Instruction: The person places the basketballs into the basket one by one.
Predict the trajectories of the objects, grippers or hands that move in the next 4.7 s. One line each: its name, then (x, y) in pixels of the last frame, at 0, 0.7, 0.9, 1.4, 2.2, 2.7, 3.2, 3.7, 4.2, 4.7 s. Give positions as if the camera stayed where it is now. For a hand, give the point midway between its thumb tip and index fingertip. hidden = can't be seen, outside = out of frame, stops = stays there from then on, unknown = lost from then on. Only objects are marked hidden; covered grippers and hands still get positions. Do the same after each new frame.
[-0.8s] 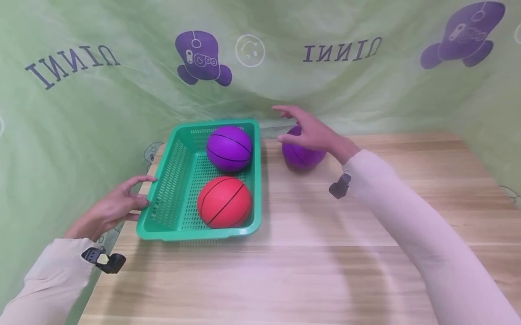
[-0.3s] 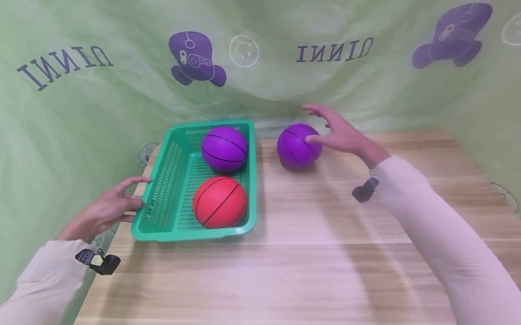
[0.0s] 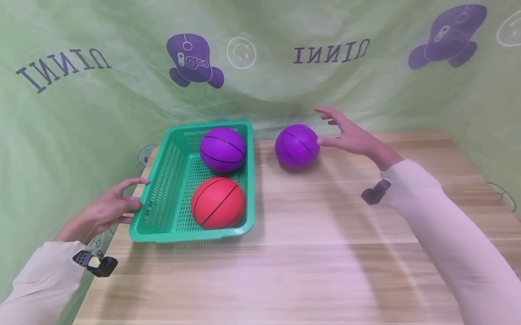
purple basketball: (297, 148) (297, 148) (297, 148) (297, 148) (294, 147) (292, 144) (283, 137) (260, 129) (224, 132) (187, 148)
right hand: (318, 124) (335, 139) (332, 140) (319, 142) (299, 139) (297, 137) (289, 130) (268, 122) (230, 125) (189, 141)

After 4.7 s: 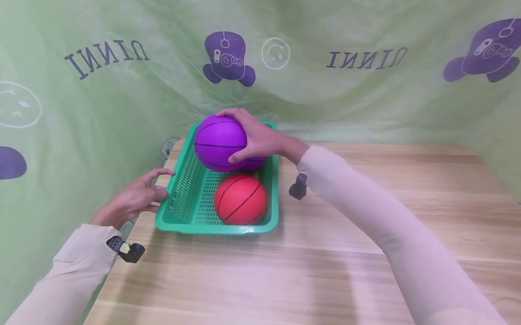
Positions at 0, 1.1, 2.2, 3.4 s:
purple basketball: (221, 143) (200, 163) (204, 174) (211, 172)
right hand: (222, 137) (196, 166) (193, 178) (241, 158)

